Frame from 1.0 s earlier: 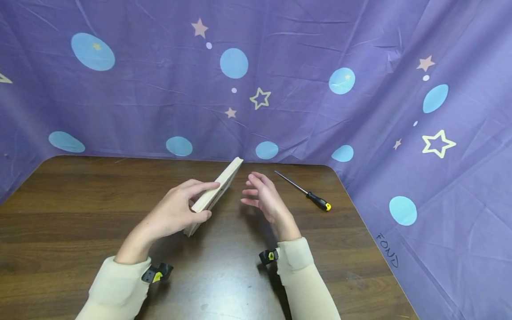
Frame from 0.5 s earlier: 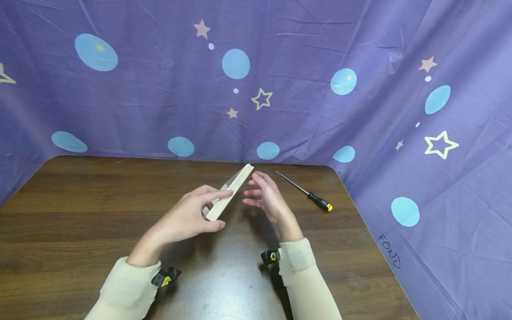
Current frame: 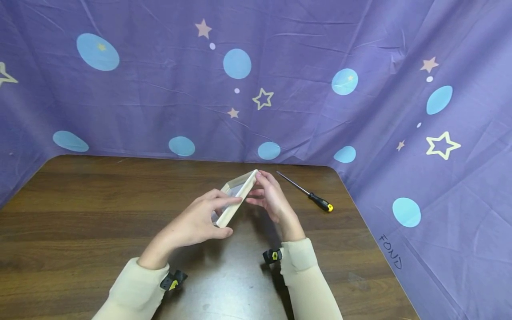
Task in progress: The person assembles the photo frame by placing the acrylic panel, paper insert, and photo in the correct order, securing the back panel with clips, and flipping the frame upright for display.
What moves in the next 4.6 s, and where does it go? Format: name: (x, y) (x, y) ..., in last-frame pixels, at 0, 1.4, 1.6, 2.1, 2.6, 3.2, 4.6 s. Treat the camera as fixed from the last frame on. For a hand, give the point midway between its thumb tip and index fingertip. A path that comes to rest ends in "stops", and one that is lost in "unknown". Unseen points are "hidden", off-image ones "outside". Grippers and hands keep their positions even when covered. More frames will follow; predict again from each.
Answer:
light wooden photo frame: (235, 195) (235, 207) (234, 208) (230, 210) (227, 209) (226, 208) hidden
left hand: (231, 215) (233, 223) (224, 218) (202, 215) (200, 222) (200, 223) unknown
right hand: (249, 173) (250, 186) (250, 187) (251, 186) (249, 186) (244, 193) unknown

